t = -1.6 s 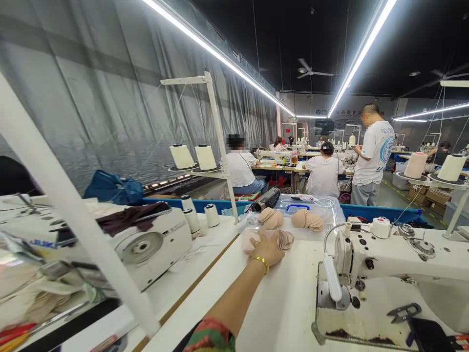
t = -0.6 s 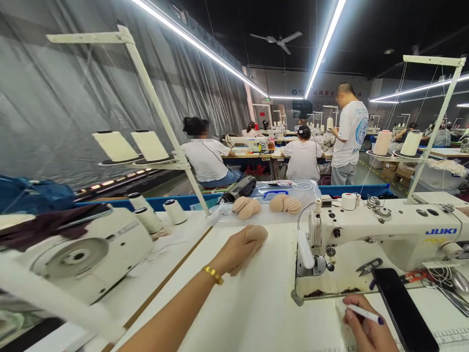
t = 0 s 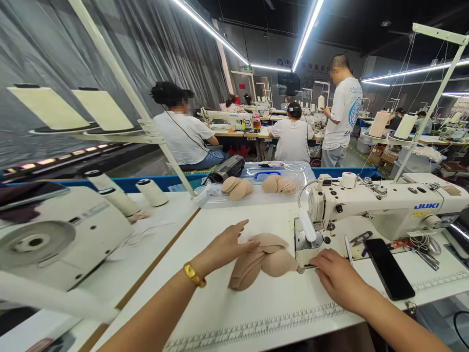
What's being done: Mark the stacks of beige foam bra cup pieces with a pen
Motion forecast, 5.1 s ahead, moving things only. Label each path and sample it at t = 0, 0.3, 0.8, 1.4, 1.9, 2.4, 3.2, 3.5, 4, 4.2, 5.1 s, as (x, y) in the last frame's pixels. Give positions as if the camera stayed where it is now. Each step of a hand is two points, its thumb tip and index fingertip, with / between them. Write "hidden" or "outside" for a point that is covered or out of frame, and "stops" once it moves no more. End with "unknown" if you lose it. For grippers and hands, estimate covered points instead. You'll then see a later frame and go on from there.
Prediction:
stack of beige foam bra cup pieces: (260, 258) (272, 256) (299, 274) (297, 279) (289, 280) (290, 288) (290, 288) (290, 288) (290, 288) (290, 288) (287, 275)
stack of beige foam bra cup pieces: hidden hidden (250, 259) (250, 263) (214, 278) (200, 279) (178, 287) (178, 287) (178, 287) (178, 287) (203, 280)
left hand: (259, 240)/(251, 222) (263, 268)/(272, 249) (242, 248)/(250, 245) (243, 257)/(249, 244) (253, 235)/(256, 234) (189, 289)/(196, 270) (237, 281)/(251, 268) (226, 265)/(239, 254) (220, 301)/(231, 279) (232, 298)/(243, 282) (186, 288)/(194, 267)
right hand: (321, 270)/(308, 267) (297, 271)/(292, 268) (322, 282)/(313, 285) (291, 246)/(282, 244) (304, 268)/(298, 267) (288, 248)/(278, 249) (281, 259)/(276, 261) (302, 265)/(290, 260) (287, 263)/(275, 263) (277, 262)/(270, 268) (309, 264)/(298, 260)

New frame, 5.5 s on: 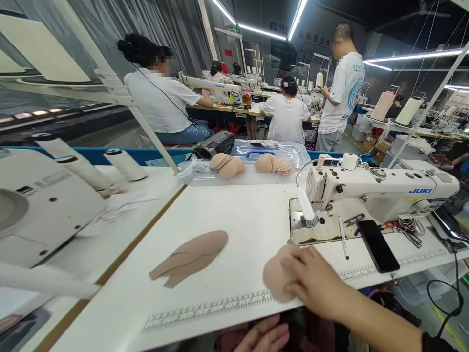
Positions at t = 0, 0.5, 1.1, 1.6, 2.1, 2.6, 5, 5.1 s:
stack of beige foam bra cup pieces: (281, 274) (290, 334) (318, 328) (338, 323) (336, 325) (318, 299) (322, 308) (321, 309)
white marking pen: (343, 238) (339, 251) (353, 284) (360, 273) (364, 277) (357, 299) (364, 269) (362, 271)
right hand: (289, 292)/(280, 270) (341, 249)/(330, 248) (347, 295)/(346, 283) (351, 282)/(346, 277) (359, 283)/(357, 279) (343, 312)/(346, 307) (363, 258)/(359, 277) (363, 260)/(358, 280)

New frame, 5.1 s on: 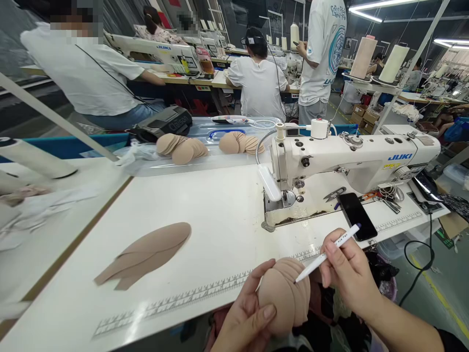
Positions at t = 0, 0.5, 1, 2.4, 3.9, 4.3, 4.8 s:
stack of beige foam bra cup pieces: (284, 295) (283, 293) (287, 304) (283, 279) (276, 278) (191, 186) (191, 186)
stack of beige foam bra cup pieces: (146, 254) (146, 254) (146, 254) (146, 254) (146, 254) (146, 254) (236, 268)
white marking pen: (328, 253) (327, 255) (316, 262) (328, 238) (315, 254) (337, 247) (301, 252)
left hand: (278, 301)/(272, 261) (276, 300)/(272, 263) (276, 308)/(270, 252) (274, 283)/(273, 245) (270, 282)/(272, 246) (180, 209)/(155, 183) (241, 277)/(249, 253)
right hand: (329, 242)/(325, 261) (327, 244)/(325, 262) (300, 282)/(298, 258) (329, 229)/(323, 242) (318, 243)/(315, 259) (336, 241)/(330, 250) (294, 263)/(287, 248)

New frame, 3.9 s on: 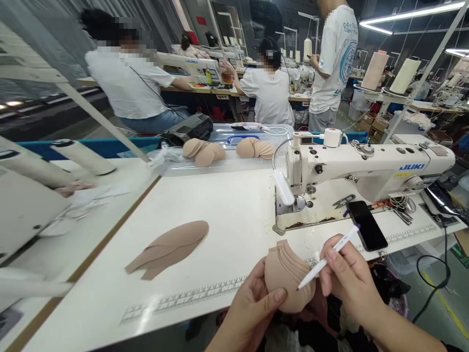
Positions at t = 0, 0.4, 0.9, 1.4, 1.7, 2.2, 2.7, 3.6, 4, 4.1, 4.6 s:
stack of beige foam bra cup pieces: (289, 279) (216, 187) stops
stack of beige foam bra cup pieces: (169, 248) (169, 248) (250, 267) (313, 306) (315, 304) (303, 275) (306, 280) (303, 284) stops
white marking pen: (328, 258) (348, 254) (314, 255) (329, 250) (329, 253) (343, 268) (343, 281) (349, 250) (350, 252) (347, 255) (343, 255)
left hand: (284, 282)/(285, 248) (205, 207)/(184, 183) (256, 276)/(262, 254) (303, 292)/(312, 266) (302, 277)/(308, 255) (300, 279)/(288, 245) (299, 264)/(298, 251) (289, 273)/(288, 248) (289, 272)/(290, 249) (290, 272)/(292, 250) (293, 273)/(297, 252)
right hand: (331, 248)/(327, 264) (347, 248)/(340, 256) (307, 266)/(299, 250) (332, 252)/(323, 246) (330, 252)/(323, 248) (326, 271)/(325, 256) (323, 287)/(325, 270) (352, 239)/(344, 251) (352, 241)/(346, 256) (349, 244)/(342, 259) (347, 247)/(339, 260)

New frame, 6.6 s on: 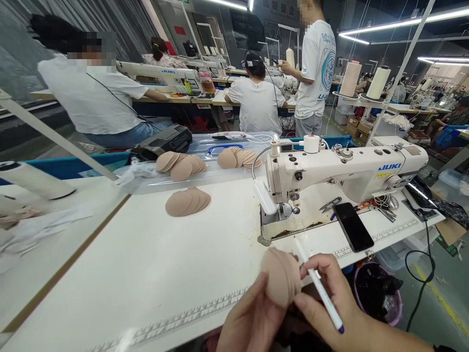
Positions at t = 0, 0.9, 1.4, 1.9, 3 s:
stack of beige foam bra cup pieces: (281, 276) (278, 280) (278, 281) (269, 279) hidden
white marking pen: (320, 286) (324, 254) (325, 254) (320, 265) (382, 228)
small purple pen cap: (333, 217) (333, 217) (333, 217) hidden (353, 218)
left hand: (267, 271)/(275, 249) (273, 280)/(268, 246) (273, 282)/(274, 247) (273, 277)/(274, 248) (341, 221)/(339, 226)
right hand: (302, 294)/(306, 273) (324, 248)/(318, 261) (322, 251)/(316, 264) (321, 257)/(314, 269) (377, 226)/(365, 228)

